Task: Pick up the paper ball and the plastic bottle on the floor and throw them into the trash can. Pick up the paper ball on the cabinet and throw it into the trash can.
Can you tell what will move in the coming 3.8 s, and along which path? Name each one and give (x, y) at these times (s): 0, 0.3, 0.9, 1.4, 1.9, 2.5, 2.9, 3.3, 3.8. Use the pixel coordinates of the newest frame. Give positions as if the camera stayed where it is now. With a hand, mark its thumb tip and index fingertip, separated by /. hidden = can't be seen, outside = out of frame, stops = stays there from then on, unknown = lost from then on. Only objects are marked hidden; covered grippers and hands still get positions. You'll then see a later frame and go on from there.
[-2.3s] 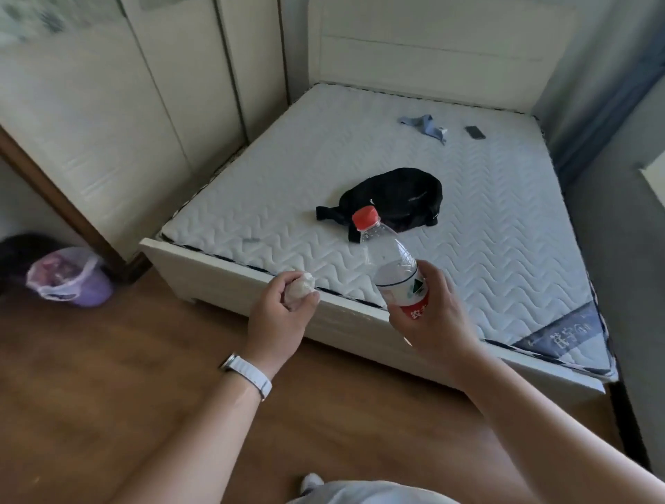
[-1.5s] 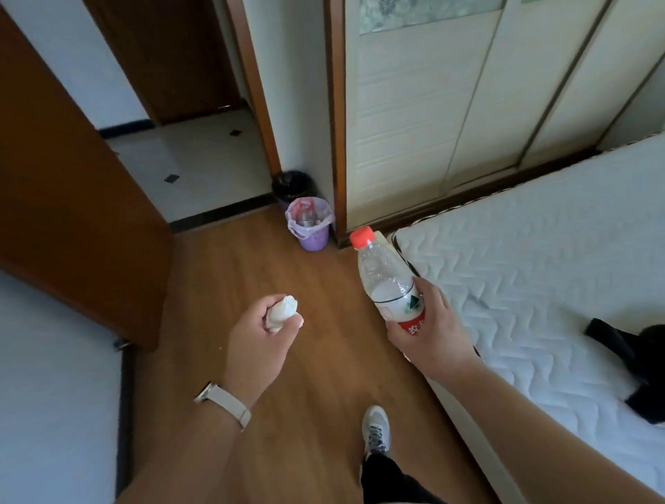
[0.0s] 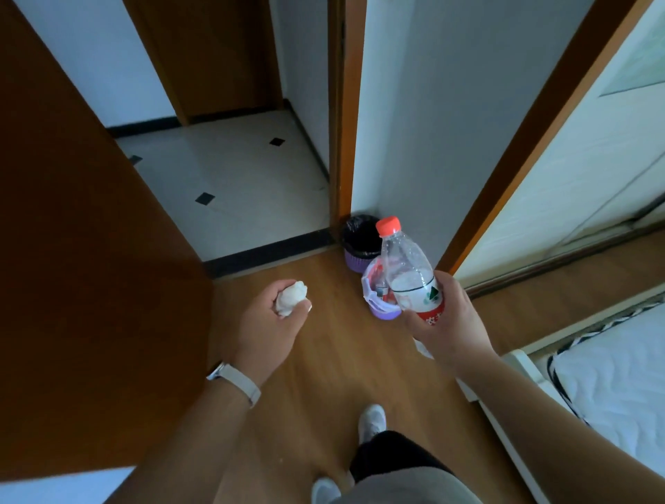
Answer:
clear plastic bottle with red cap and red-white label: (410, 276) (377, 227) (413, 181) (425, 196) (403, 221) (397, 282) stops
tight white paper ball: (291, 297) (293, 239) (349, 162) (370, 157) (368, 185) (363, 239) (371, 236) hidden hidden
left hand: (310, 300)/(299, 282) (308, 244)/(298, 229) (358, 169)/(356, 160) (375, 163)/(377, 157) (370, 189)/(373, 185) (363, 244)/(365, 241) (369, 232)/(373, 229) (377, 198)/(385, 200) (397, 175)/(409, 179)
right hand: (397, 311)/(424, 268) (368, 243)/(387, 220) (405, 185)/(423, 176) (410, 194)/(434, 193) (389, 214)/(413, 218) (387, 279)/(403, 282) (389, 270)/(402, 271) (390, 226)/(404, 227) (399, 195)/(417, 204)

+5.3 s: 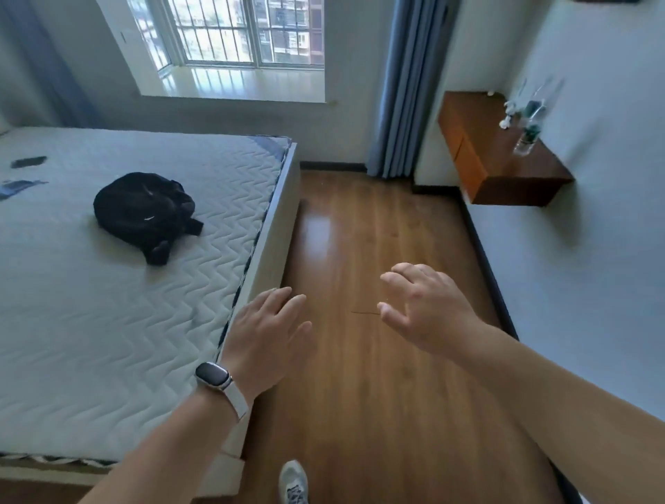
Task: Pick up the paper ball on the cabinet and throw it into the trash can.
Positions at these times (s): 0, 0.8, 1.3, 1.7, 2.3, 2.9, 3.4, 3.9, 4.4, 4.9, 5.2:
left hand: (306, 324)/(298, 304) (290, 203)/(292, 191) (359, 137)/(360, 131) (374, 121)/(377, 116) (368, 85)/(373, 80) (397, 78)/(402, 76) (438, 68)/(444, 64) (472, 65)/(481, 62) (480, 82)/(487, 82) (496, 95)/(503, 97) (506, 102)/(515, 102)
right hand: (381, 304)/(384, 277) (352, 191)/(362, 183) (407, 133)/(414, 132) (418, 113)/(428, 113) (396, 81)/(408, 81) (426, 81)/(435, 83) (465, 69)/(475, 72) (483, 71)/(494, 74) (487, 80)/(499, 84) (498, 103)/(508, 107) (499, 113)/(512, 115)

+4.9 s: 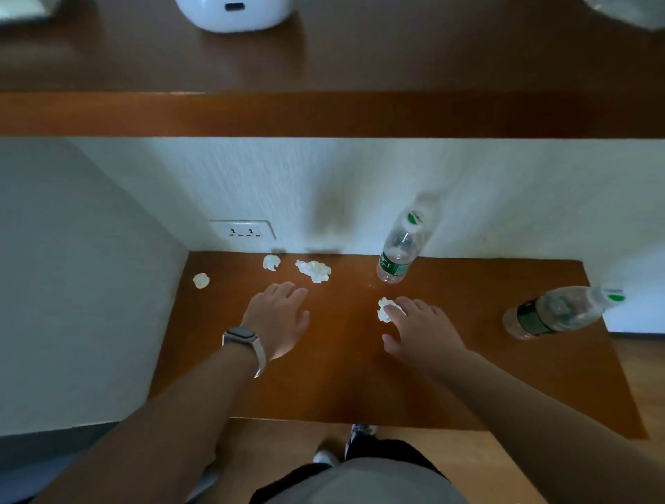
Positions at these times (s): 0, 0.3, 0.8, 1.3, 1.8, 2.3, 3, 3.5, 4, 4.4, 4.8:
large crumpled white paper ball: (314, 270) (314, 270) (324, 285) (323, 313) (351, 334) (477, 426) outside outside outside outside outside
small crumpled white paper ball: (388, 310) (388, 310) (381, 330) (386, 358) (410, 385) (552, 501) outside outside outside outside hidden
left hand: (309, 310)/(307, 289) (318, 284)/(314, 259) (317, 295)/(322, 280) (318, 318)/(324, 300) (343, 340)/(349, 327) (470, 439)/(474, 419) outside outside outside outside unknown
right hand: (383, 333)/(383, 303) (388, 326)/(389, 293) (382, 334)/(379, 318) (382, 361)/(386, 352) (398, 387)/(406, 378) outside outside outside outside outside unknown

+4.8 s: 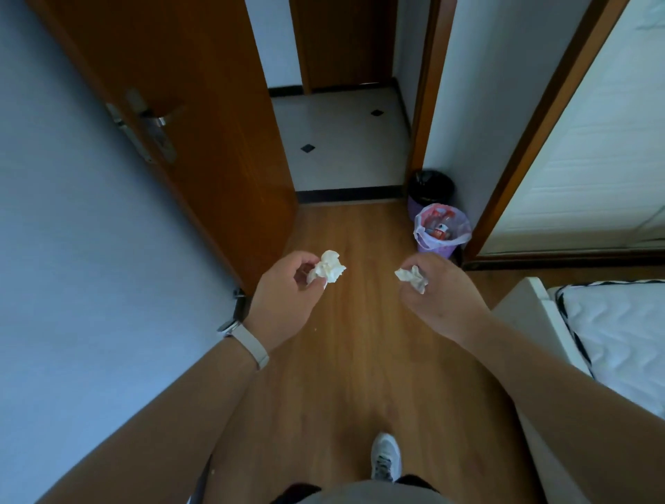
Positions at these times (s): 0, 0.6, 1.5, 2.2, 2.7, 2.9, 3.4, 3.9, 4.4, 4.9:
large crumpled white paper ball: (328, 267) (344, 147) (350, 78) (404, 49) (417, 63) (422, 69) (428, 125) (428, 171) (427, 163) (427, 163)
small crumpled white paper ball: (412, 277) (400, 163) (383, 85) (433, 54) (446, 58) (443, 65) (447, 114) (438, 165) (431, 153) (431, 153)
left hand: (327, 277)/(323, 260) (343, 167)/(341, 157) (352, 100)/(352, 93) (399, 74)/(399, 68) (411, 85)/(413, 81) (417, 89)/(418, 86) (422, 140)/(422, 138) (423, 180)/(424, 180) (418, 172)/(421, 172) (421, 133)/(426, 132)
right hand: (402, 285)/(401, 275) (400, 180)/(400, 174) (391, 115)/(394, 112) (431, 84)/(434, 83) (445, 93)/(447, 91) (443, 101)/(444, 99) (445, 140)/(448, 140) (437, 183)/(439, 182) (436, 176)/(440, 176) (436, 132)/(443, 136)

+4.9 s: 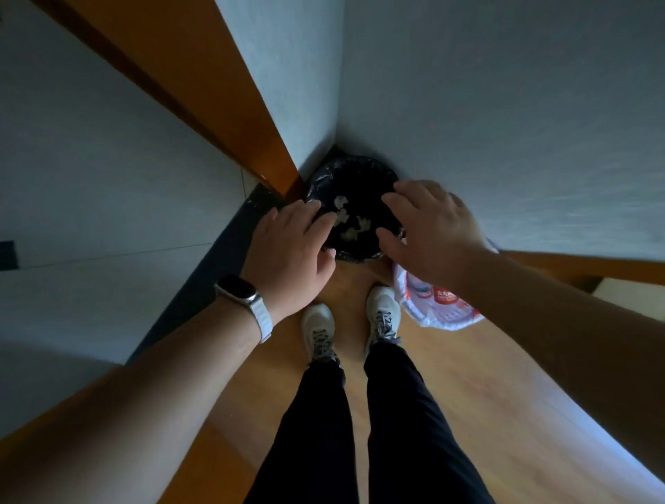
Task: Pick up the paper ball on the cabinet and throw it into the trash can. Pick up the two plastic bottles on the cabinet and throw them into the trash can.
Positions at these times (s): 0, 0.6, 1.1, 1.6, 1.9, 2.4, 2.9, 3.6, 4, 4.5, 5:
left hand: (329, 250)/(327, 217) (433, 413)/(451, 243) unknown
right hand: (383, 231)/(389, 199) outside unknown

